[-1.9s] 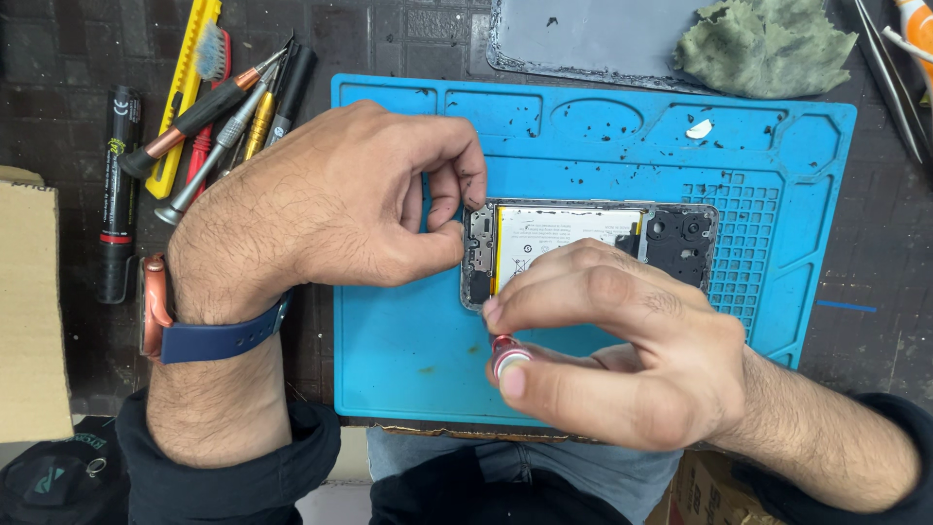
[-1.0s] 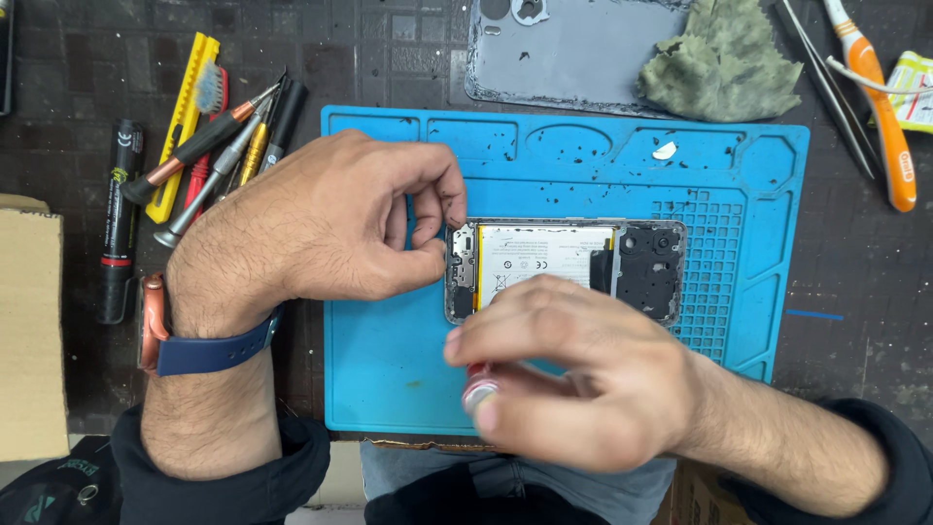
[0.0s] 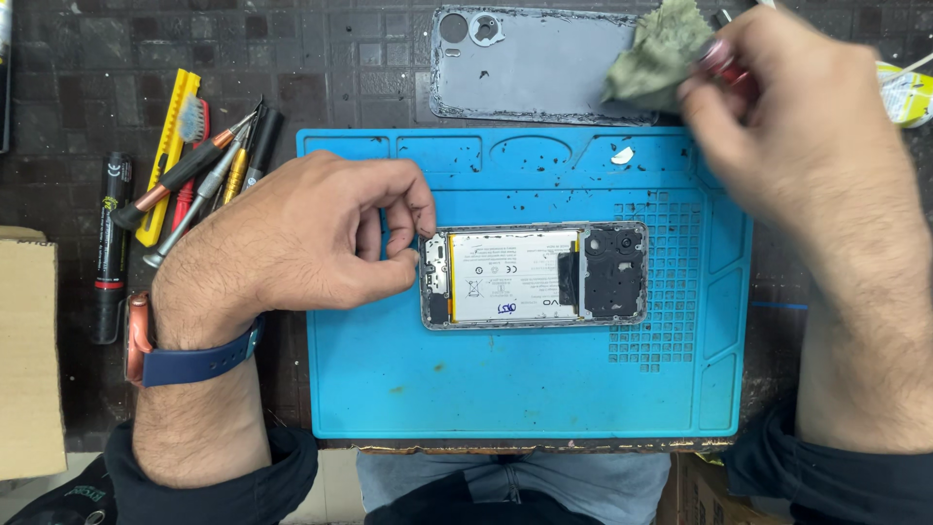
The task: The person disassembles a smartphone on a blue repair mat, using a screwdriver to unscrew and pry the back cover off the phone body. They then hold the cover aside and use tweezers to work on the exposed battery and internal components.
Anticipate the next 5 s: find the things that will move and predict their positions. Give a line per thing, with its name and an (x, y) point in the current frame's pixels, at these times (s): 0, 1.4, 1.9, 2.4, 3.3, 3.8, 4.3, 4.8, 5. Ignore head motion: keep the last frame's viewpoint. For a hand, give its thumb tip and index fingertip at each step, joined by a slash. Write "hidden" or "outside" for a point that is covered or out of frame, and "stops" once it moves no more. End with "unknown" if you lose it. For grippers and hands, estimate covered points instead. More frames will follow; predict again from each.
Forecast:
red-pink precision screwdriver: (729, 70) (896, 30) stops
grey phone back cover: (542, 66) (548, 66) (551, 61) (704, 27) (558, 256) (561, 276) (555, 292) (565, 285) (563, 287)
green cleaning cloth: (659, 61) hidden (731, 48) stops
left hand: (408, 267)/(422, 231) (406, 269)/(421, 232) (401, 268)/(421, 231) (408, 268)/(423, 231) (492, 245)/(444, 263) (496, 227)/(475, 250) (486, 253)/(449, 275) (466, 233)/(462, 271) (492, 235)/(456, 263)
right hand: (713, 88)/(733, 79) (632, 118)/(654, 24) (624, 123)/(660, 33) (764, 11)/(761, 55) (575, 229)/(575, 217) (576, 254)/(551, 247) (567, 266)/(560, 255) (580, 255)/(549, 251) (586, 255)/(568, 252)

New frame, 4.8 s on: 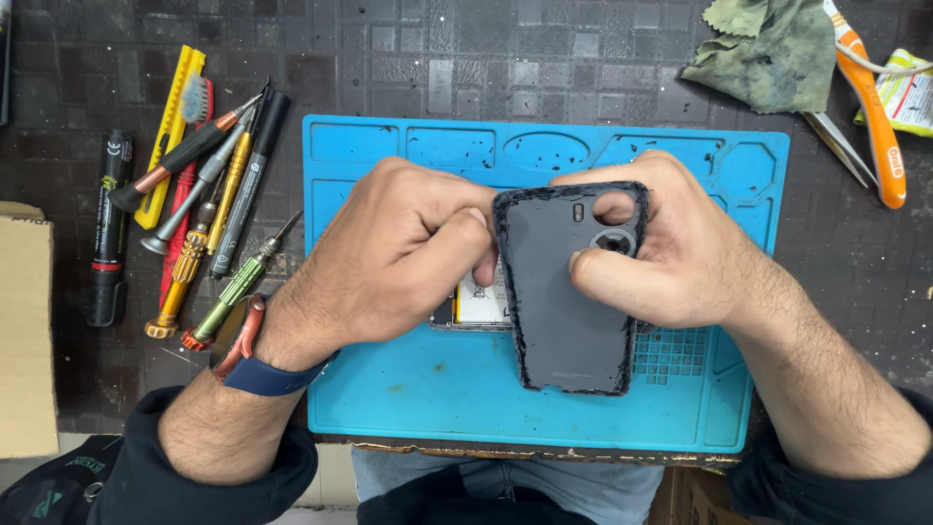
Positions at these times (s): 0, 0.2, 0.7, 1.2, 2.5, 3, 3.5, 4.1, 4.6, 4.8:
grey phone back cover: (573, 289) (571, 290) (568, 299) (578, 291) (547, 302) (550, 296) (567, 296) (560, 296) (545, 302) (542, 300)
left hand: (474, 230)/(467, 268) (501, 233)/(462, 259) (500, 248)/(460, 265) (487, 215)/(482, 232) (493, 232)/(460, 238) (492, 221)/(458, 224) (341, 108)/(342, 145) (488, 205)/(479, 182) (459, 218)/(443, 213) (422, 172)/(404, 187)
right hand: (590, 257)/(558, 252) (596, 258)/(577, 254) (591, 266)/(566, 202) (602, 257)/(580, 252) (563, 273)/(543, 231) (569, 262)/(544, 213) (586, 258)/(581, 247) (575, 260)/(557, 241) (553, 271)/(538, 249) (553, 271)/(530, 239)

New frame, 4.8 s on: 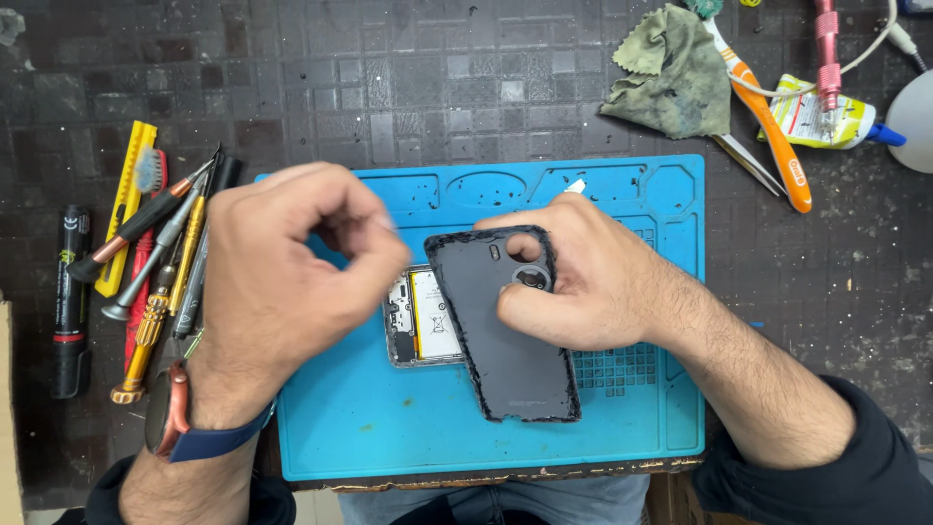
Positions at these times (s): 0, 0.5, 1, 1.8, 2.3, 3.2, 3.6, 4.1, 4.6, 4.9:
grey phone back cover: (509, 324) (491, 310) (482, 311) (411, 274) (485, 316) (480, 305) (469, 284) stops
green cleaning cloth: (672, 77) (672, 77) (665, 76) (743, 39) stops
silver metal tweezers: (742, 159) (742, 159) (719, 144) (699, 130) (698, 223) (696, 458) (669, 433) (647, 438) (638, 445) (630, 422)
left hand: (378, 215)/(364, 230) (465, 295)/(456, 241) (466, 294)/(459, 267) (388, 234)/(474, 248) (489, 262)/(506, 229) (498, 311)/(456, 195) (491, 290)/(441, 165) (500, 335)/(448, 163) stops
right hand: (516, 295)/(492, 266) (504, 289)/(479, 237) (647, 113)/(688, 64) (732, 173)/(763, 135) (787, 145)/(807, 135) (609, 406)/(620, 389) (595, 383)/(607, 368) (574, 387)/(587, 371) (563, 383)/(579, 375) (560, 374)/(570, 365)

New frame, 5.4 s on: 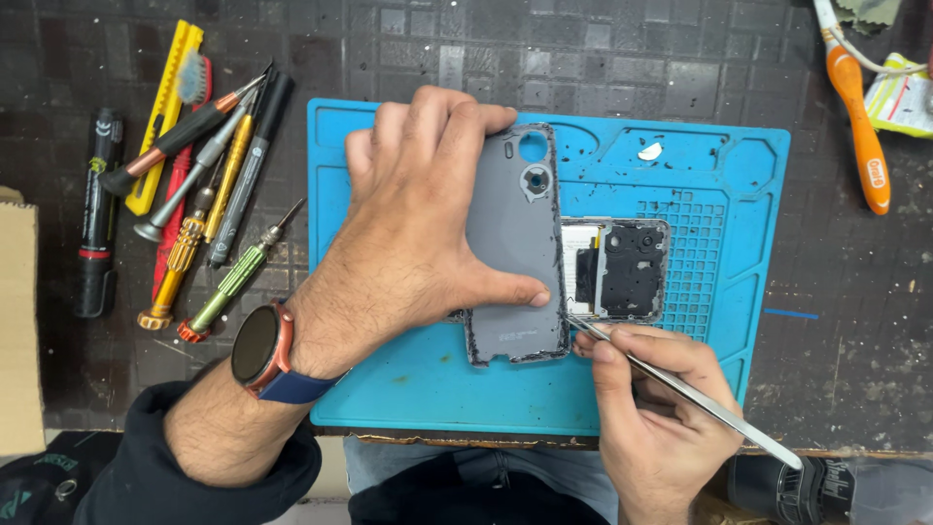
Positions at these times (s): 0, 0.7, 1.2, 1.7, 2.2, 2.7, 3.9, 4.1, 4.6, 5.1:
silver metal tweezers: (685, 391) (697, 374) (704, 370) (726, 372) (696, 378) (688, 378) (698, 379) (705, 386) (715, 383) (712, 394)
left hand: (533, 305)/(504, 116) (534, 304)/(506, 116) (552, 323)/(589, 269) (554, 316)/(549, 307) (424, 175)/(418, 169) (526, 318)/(545, 229) (568, 327)/(560, 305) (572, 317)/(562, 294) (569, 274)/(567, 249) (553, 243)/(540, 210)
right hand: (606, 344)/(626, 336) (624, 339)/(636, 340) (642, 347)/(648, 345) (654, 340)/(664, 338) (610, 336)/(632, 325) (608, 338)/(625, 330) (632, 343)/(646, 340) (636, 344)/(649, 342) (643, 334)/(662, 331) (635, 339)/(668, 336)

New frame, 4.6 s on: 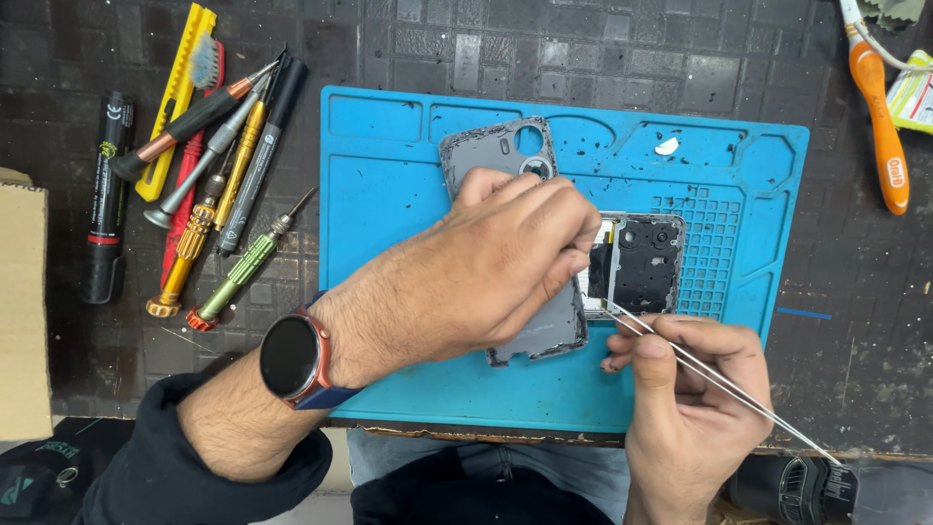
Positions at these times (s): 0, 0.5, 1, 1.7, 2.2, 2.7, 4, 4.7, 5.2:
grey phone back cover: (518, 239) (515, 244) (515, 244) (490, 207) stops
silver metal tweezers: (720, 382) (717, 392) (722, 392) (694, 390) (690, 383) (678, 378) (673, 361) (693, 360) (677, 366)
left hand: (577, 269)/(576, 245) (564, 238)/(552, 205) (514, 228)/(492, 112) (531, 308)/(571, 227) (527, 308)/(552, 257) (526, 310)/(550, 259) (527, 308)/(550, 259) (523, 317)/(542, 298) (522, 319)/(542, 294)
right hand: (649, 331)/(668, 329) (640, 337)/(674, 334) (639, 342)/(677, 339) (616, 353)/(654, 349) (607, 344)/(644, 340) (600, 339)/(627, 338) (596, 331)/(621, 326) (610, 326)/(648, 333) (592, 331)/(635, 338)

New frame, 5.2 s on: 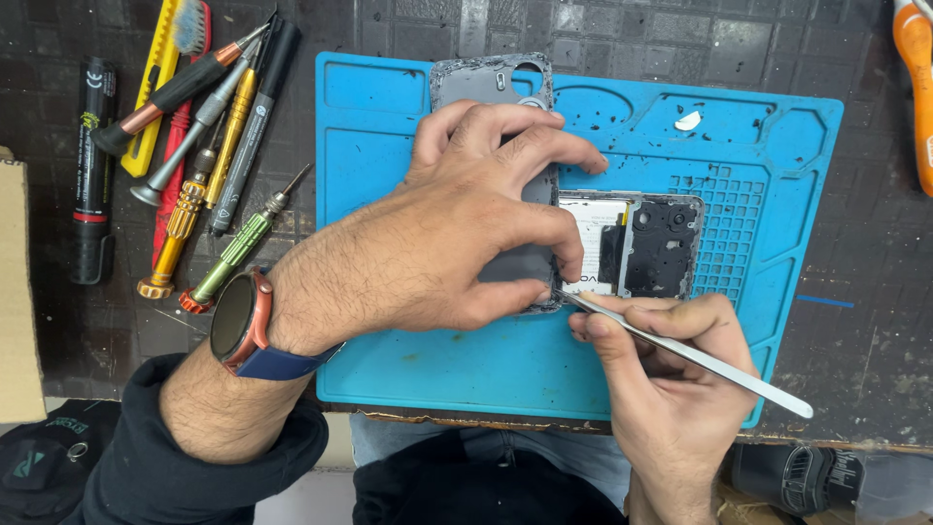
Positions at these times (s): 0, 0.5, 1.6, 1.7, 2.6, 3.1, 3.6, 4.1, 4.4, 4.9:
grey phone back cover: (496, 185) (490, 182) (507, 183) (506, 182) (513, 187) (513, 188) (522, 195) stops
silver metal tweezers: (687, 353) (682, 358) (712, 363) (711, 361) (715, 351) (738, 367) (653, 413) (649, 416) (646, 414) (631, 399)
left hand: (528, 303)/(549, 278) (530, 304)/(544, 282) (547, 296)/(548, 286) (548, 289)/(551, 277) (562, 219)/(557, 213) outside (522, 310)/(547, 69) (532, 315)/(533, 94) stops
right hand: (599, 316)/(643, 324) (598, 317)/(643, 330) (630, 318)/(679, 333) (628, 318)/(678, 325) (627, 315)/(676, 311) (655, 321)/(686, 309) (587, 357)/(647, 370) (596, 347)/(629, 359) (589, 339)/(619, 357) (583, 327)/(612, 345)

